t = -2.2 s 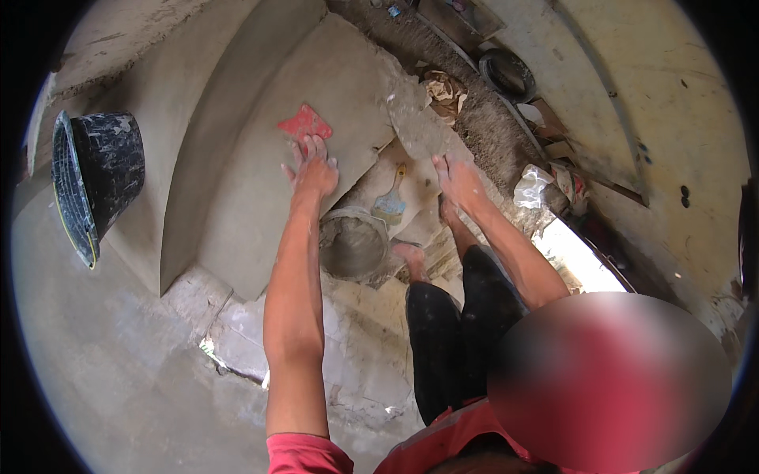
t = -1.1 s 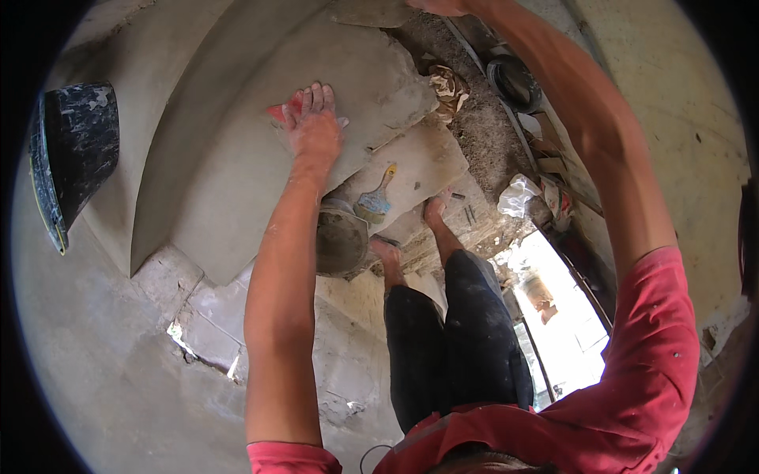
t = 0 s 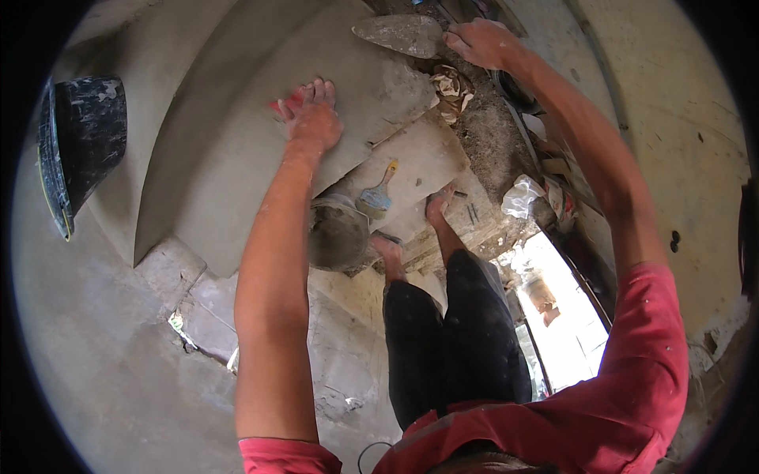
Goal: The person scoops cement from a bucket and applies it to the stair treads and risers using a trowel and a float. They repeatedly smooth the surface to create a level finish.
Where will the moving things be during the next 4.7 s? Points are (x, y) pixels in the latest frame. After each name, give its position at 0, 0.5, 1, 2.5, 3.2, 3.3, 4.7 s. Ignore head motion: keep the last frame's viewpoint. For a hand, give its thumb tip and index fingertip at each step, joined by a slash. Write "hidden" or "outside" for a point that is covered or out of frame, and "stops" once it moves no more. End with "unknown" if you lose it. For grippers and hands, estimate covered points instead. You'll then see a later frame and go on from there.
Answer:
red plastic scraper: (291, 103) (293, 103) (308, 110) (353, 316) outside outside hidden
metal trowel with wooden handle: (407, 36) (418, 77) (421, 118) (423, 264) hidden hidden hidden
left hand: (329, 117)/(326, 83) (329, 116)/(329, 82) (305, 133)/(298, 84) (364, 330)/(350, 316) outside outside unknown
right hand: (448, 39)/(461, 41) (442, 101)/(443, 129) (449, 137)/(443, 168) (457, 301)/(446, 325) outside outside unknown

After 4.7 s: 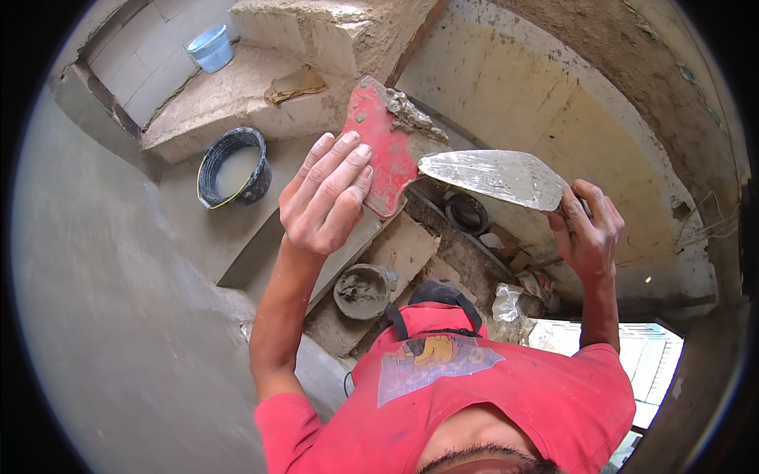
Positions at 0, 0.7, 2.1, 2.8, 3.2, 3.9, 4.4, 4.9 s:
red plastic scraper: (382, 142) (365, 154) (372, 204) (373, 206) (373, 207) (373, 211) (374, 212) (377, 217)
metal trowel with wooden handle: (503, 179) (428, 156) (398, 181) (387, 174) (391, 165) (387, 185) (397, 194) (389, 189)
left hand: (365, 165)/(363, 175) (352, 169)/(358, 165) (362, 216)/(366, 207) (364, 218)/(368, 210) (363, 218)/(366, 211) (363, 222)/(367, 215) (365, 222)/(369, 217) (370, 228)/(372, 223)
right hand: (555, 209)/(563, 184) (465, 177)/(467, 158) (416, 179)/(422, 177) (402, 171)/(406, 169) (398, 163)/(401, 171) (402, 188)/(407, 196) (412, 194)/(416, 203) (399, 191)/(404, 202)

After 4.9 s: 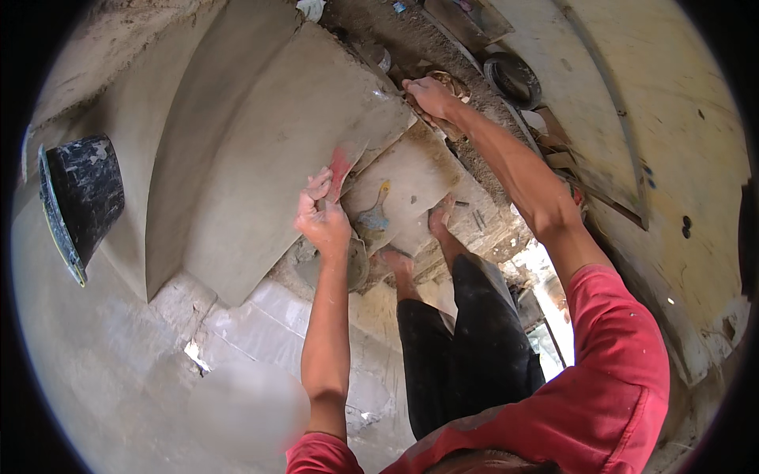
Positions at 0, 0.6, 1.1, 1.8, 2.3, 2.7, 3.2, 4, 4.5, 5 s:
red plastic scraper: (342, 167) (287, 246) (333, 292) (342, 278) (343, 281) (325, 302) (298, 173) (312, 107) (317, 116) (317, 121)
metal trowel with wooden handle: (382, 76) (459, 186) (350, 267) (318, 262) (325, 264) (333, 271) (437, 163) (378, 82) (371, 76) (383, 86)
left hand: (328, 192)/(329, 187) (295, 267)/(292, 274) (335, 297)/(331, 298) (341, 283)/(338, 283) (342, 285)/(339, 285) (327, 307)/(324, 307) (296, 185)/(290, 184) (301, 113)/(295, 113) (307, 121)/(302, 122) (311, 126)/(306, 127)
right hand: (403, 83)/(412, 105) (470, 229)/(480, 221) (374, 272)/(379, 265) (332, 269)/(346, 260) (341, 272)/(349, 262) (361, 288)/(368, 275) (462, 204)/(473, 198) (406, 98)/(420, 104) (400, 88)/(416, 93) (409, 99)/(421, 104)

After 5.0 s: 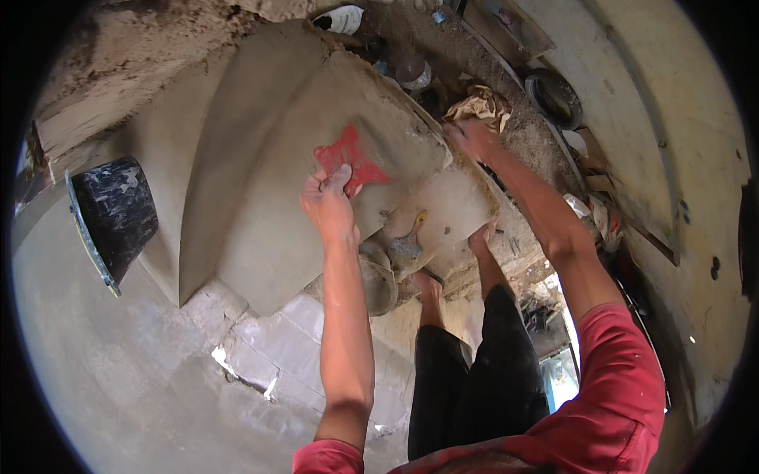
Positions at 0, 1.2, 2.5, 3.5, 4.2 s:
red plastic scraper: (350, 160) (338, 207) (370, 161) (341, 320) (347, 307)
metal trowel with wooden handle: (421, 113) (395, 94) (462, 154) (418, 285) (367, 285)
left hand: (343, 165)/(339, 165) (329, 214)/(323, 213) (364, 165)/(357, 163) (338, 324)/(335, 323) (346, 311)/(343, 309)
right hand: (446, 129)/(459, 133) (436, 108)/(460, 100) (478, 160)/(490, 170) (445, 311)/(456, 299) (385, 294)/(394, 288)

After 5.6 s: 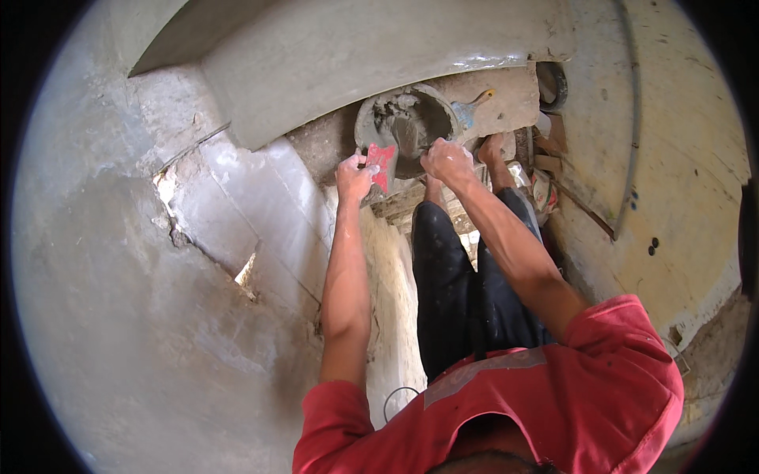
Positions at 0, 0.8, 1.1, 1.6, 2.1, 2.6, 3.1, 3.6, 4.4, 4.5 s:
red plastic scraper: (381, 165) (409, 161) (523, 67) (544, 43) (549, 37) (548, 37) (540, 31) (519, 34) (580, 57) (579, 52)
metal trowel with wooden handle: (407, 134) (485, 131) (567, 101) (553, 67) (545, 77) (536, 59) (561, 57) (551, 75) (560, 76) (560, 72)
left hand: (375, 168)/(370, 163) (400, 165)/(395, 155) (516, 76)/(510, 67) (543, 42)/(535, 37) (549, 37)/(542, 34) (548, 38)/(541, 33) (538, 32)/(532, 29) (516, 36)/(510, 33) (576, 49)/(575, 45) (574, 47)/(573, 43)
right hand: (425, 152)/(437, 156) (505, 165)/(502, 157) (570, 132)/(569, 131) (559, 92)/(556, 91) (555, 106)/(559, 105) (546, 87)/(548, 85) (570, 88)/(568, 95) (567, 107)/(570, 105) (578, 103)/(580, 98) (577, 104)/(579, 100)

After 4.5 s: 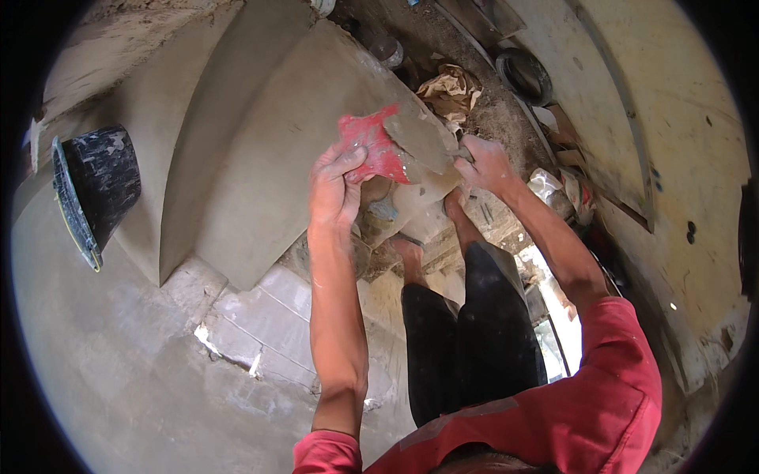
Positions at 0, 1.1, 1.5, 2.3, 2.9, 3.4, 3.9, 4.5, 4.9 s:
red plastic scraper: (374, 146) (358, 146) (367, 139) (370, 145) (327, 94) (321, 91) (324, 106) (328, 243) (310, 295)
metal trowel with wooden handle: (422, 139) (418, 104) (478, 152) (423, 52) (376, 51) (374, 60) (393, 79) (512, 213) (367, 270)
left hand: (359, 150)/(360, 141) (347, 153)/(344, 146) (350, 149)/(348, 144) (357, 162)/(348, 152) (317, 104)/(313, 102) (312, 100)/(308, 98) (313, 114)/(309, 111) (317, 259)/(312, 254) (308, 300)/(305, 296)
right hand: (458, 164)/(465, 151) (445, 126)/(453, 124) (500, 183)/(505, 179) (466, 104)/(468, 91) (412, 60)/(420, 81) (404, 69)/(417, 87) (418, 94)/(429, 109) (521, 251)/(530, 248) (400, 286)/(408, 275)

